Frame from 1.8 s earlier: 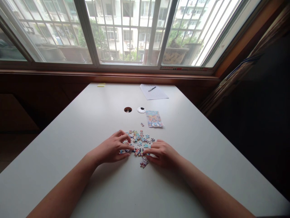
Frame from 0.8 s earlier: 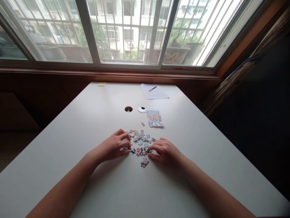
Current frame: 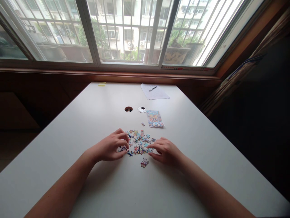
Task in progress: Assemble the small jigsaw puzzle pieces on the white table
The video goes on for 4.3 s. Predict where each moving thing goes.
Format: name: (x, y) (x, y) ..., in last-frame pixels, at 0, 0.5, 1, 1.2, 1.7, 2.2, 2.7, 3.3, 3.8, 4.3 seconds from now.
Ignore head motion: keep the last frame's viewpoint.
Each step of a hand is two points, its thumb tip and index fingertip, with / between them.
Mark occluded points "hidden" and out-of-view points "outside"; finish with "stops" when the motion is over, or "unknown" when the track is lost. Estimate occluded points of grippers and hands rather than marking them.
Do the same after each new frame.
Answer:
left hand: (125, 151)/(129, 152) (129, 156)/(140, 152) (129, 156)/(139, 153) (128, 155)/(138, 153) (126, 152)/(137, 152) (129, 153)/(135, 149) (130, 154)/(134, 149) (130, 154)/(135, 148) stops

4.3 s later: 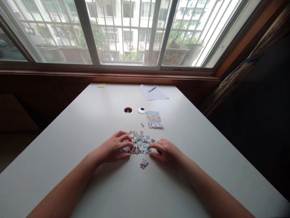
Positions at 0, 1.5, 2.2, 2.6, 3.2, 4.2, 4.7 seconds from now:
light blue puzzle piece: (149, 151) (149, 151) (149, 151) (149, 151) (149, 151) (148, 155) (146, 156)
left hand: (130, 155)/(135, 148) (116, 128)/(120, 123) (108, 127)/(111, 121) (108, 128)/(111, 122) (110, 127)/(113, 123) (132, 152)/(142, 152) (131, 154)/(140, 153)
right hand: (150, 153)/(148, 150) (159, 142)/(155, 138) (157, 147)/(151, 144) (156, 147)/(150, 144) (154, 147)/(150, 146) (153, 150)/(151, 151) (150, 151)/(149, 151)

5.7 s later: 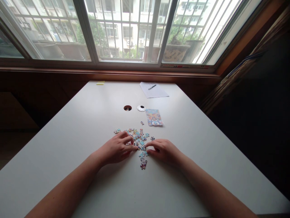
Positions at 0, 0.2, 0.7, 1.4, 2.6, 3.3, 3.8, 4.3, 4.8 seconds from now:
teal and black puzzle piece: (146, 148) (146, 149) (147, 148) (149, 143) (145, 148) stops
left hand: (131, 151)/(139, 150) (130, 149)/(139, 148) (128, 144)/(134, 144) (126, 142)/(133, 142) (130, 150)/(139, 149) (135, 154)/(142, 150) stops
right hand: (148, 150)/(146, 148) (148, 150)/(146, 148) (151, 151)/(147, 151) (157, 140)/(153, 138) (149, 149)/(146, 148) (150, 150)/(147, 146) stops

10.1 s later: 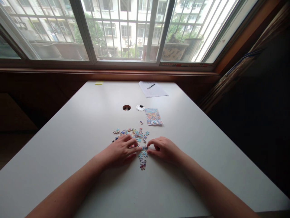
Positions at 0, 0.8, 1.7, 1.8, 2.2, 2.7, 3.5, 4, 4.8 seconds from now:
left hand: (135, 154)/(143, 150) (136, 154)/(142, 150) (134, 150)/(140, 147) (131, 145)/(136, 143) (118, 129)/(122, 129) (116, 127)/(119, 126) (121, 135)/(129, 136) (116, 128)/(121, 129) (132, 151)/(140, 148)
right hand: (148, 151)/(148, 147) (148, 149)/(148, 147) (150, 146)/(147, 144) (151, 145)/(148, 143) (155, 140)/(153, 140) (155, 142)/(152, 143) (151, 149)/(146, 147) (151, 150)/(148, 147) (148, 150)/(145, 147)

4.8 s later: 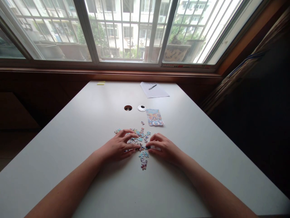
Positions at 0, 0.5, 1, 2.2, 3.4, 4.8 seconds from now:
left hand: (133, 151)/(141, 148) (136, 153)/(144, 150) (136, 153)/(144, 150) (136, 153)/(145, 150) (137, 153)/(144, 151) (133, 145)/(143, 142)

